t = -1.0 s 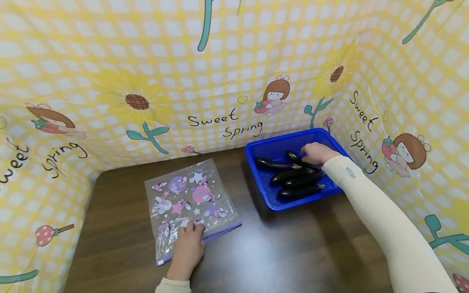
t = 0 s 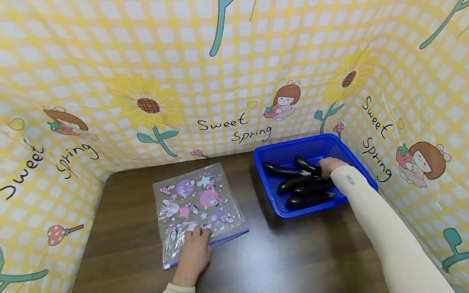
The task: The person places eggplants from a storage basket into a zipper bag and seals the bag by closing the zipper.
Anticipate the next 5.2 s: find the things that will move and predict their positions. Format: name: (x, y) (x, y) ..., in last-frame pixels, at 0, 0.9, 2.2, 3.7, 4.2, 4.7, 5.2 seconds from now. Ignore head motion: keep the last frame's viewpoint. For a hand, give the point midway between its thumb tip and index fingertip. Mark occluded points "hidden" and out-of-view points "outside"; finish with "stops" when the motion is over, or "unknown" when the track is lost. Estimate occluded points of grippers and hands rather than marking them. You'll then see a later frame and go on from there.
dark purple eggplant: (310, 167) (313, 164) (308, 184) (243, 246) (235, 245) (228, 232) (227, 218)
right hand: (314, 174) (313, 168) (309, 192) (252, 253) (241, 255) (229, 248) (226, 238)

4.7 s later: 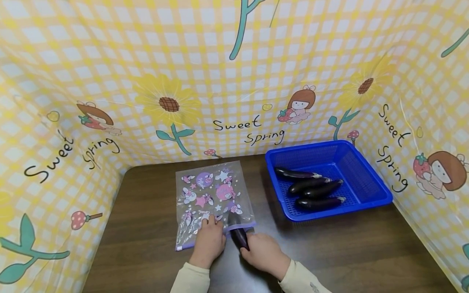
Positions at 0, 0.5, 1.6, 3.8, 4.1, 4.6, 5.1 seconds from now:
dark purple eggplant: (238, 230) (237, 216) (237, 212) (237, 195) stops
dark purple eggplant: (321, 190) (321, 190) (321, 190) (318, 192) (317, 192) (316, 192) (306, 184)
right hand: (238, 246) (235, 236) (237, 248) (324, 185) (322, 192) (322, 189) (308, 187)

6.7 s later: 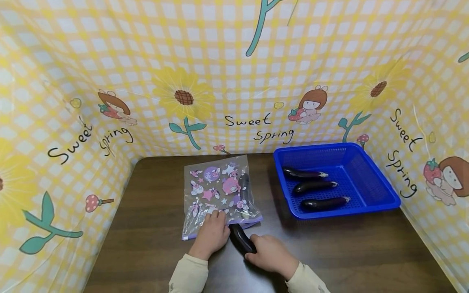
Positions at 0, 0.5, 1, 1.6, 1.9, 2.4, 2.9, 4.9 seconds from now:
dark purple eggplant: (243, 240) (237, 228) (238, 220) (238, 228) (238, 227) (235, 209) (236, 205) (236, 204)
right hand: (241, 250) (232, 237) (233, 233) (237, 260) (233, 261) (231, 247) (230, 235) unknown

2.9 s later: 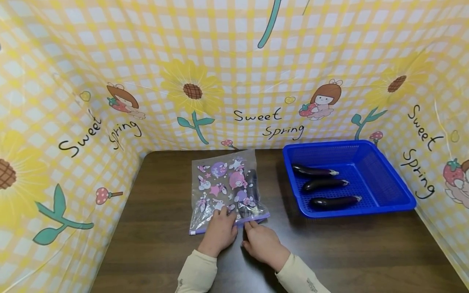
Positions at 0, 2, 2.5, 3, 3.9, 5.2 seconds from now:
dark purple eggplant: (322, 183) hidden hidden (304, 196) (243, 236) (238, 225)
left hand: (227, 220) (216, 221) (217, 221) (218, 222) (217, 219) (220, 223)

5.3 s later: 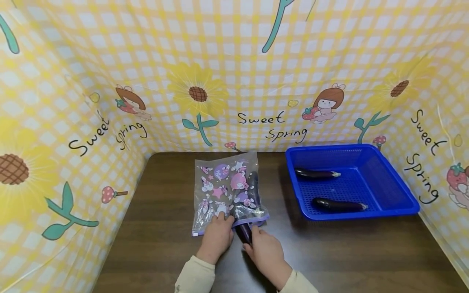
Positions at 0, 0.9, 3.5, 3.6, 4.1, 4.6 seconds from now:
dark purple eggplant: (241, 225) (236, 207) (234, 195) stops
dark purple eggplant: (338, 205) (338, 205) hidden (328, 192) (308, 204) (251, 243)

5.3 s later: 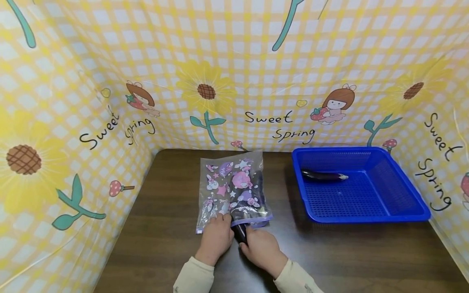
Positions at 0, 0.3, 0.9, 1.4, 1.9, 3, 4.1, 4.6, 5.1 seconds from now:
dark purple eggplant: (239, 230) (236, 221) (237, 224) (240, 225) (232, 211) (228, 205) stops
right hand: (237, 238) (235, 234) (240, 239) (250, 246) (239, 235) (233, 236) (250, 204) (311, 174) unknown

